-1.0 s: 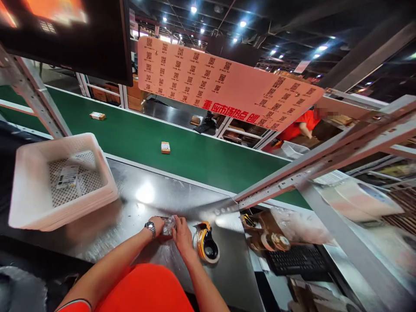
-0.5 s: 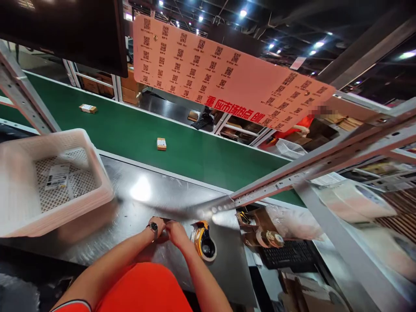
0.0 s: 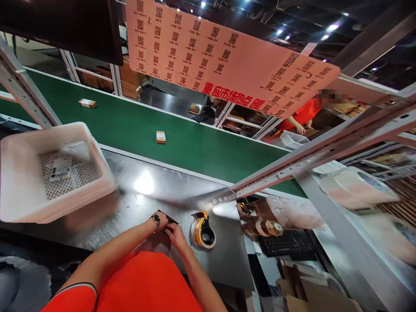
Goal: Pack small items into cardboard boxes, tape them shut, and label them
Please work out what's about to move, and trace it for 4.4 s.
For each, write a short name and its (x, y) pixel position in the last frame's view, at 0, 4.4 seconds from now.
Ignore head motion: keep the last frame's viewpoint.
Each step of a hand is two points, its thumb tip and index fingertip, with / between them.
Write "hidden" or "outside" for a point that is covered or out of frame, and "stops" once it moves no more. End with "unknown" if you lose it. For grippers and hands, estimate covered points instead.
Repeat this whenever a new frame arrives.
small cardboard box: (168, 224) (162, 229)
yellow tape dispenser with tape roll: (203, 231) (176, 244)
left hand: (159, 230)/(162, 228) (157, 217)/(153, 223)
right hand: (163, 230)/(161, 230) (176, 250)/(175, 240)

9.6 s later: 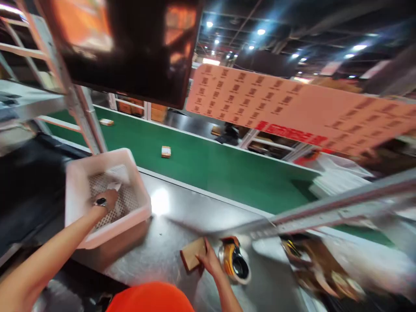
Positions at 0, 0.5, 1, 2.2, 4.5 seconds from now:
white shipping label: hidden (186, 260) (206, 268) outside (212, 284)
right hand: (197, 253)/(199, 237) (202, 243)/(191, 256) (214, 268)/(204, 271) outside (220, 294)/(223, 301)

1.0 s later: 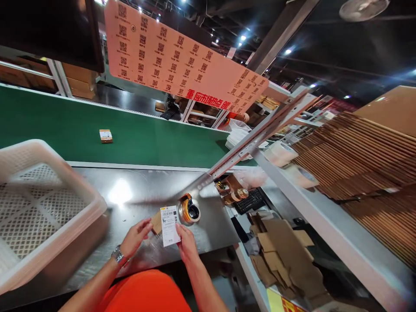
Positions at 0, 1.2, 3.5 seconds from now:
white shipping label: (170, 225) (215, 267) (177, 233)
left hand: (153, 225)/(155, 223) (230, 284)/(219, 279) (163, 249)/(160, 258)
right hand: (175, 222)/(169, 229) (240, 292)/(227, 289) (183, 236)/(186, 239)

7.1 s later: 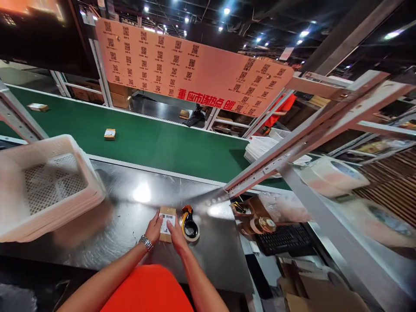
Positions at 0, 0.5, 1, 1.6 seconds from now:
small cardboard box: (167, 224) (165, 228) (170, 231) (179, 232)
white shipping label: (167, 224) (165, 227) (168, 230) (178, 232)
right hand: (170, 218)/(170, 212) (163, 238)/(162, 227) (176, 228)/(172, 225) (187, 225)/(183, 220)

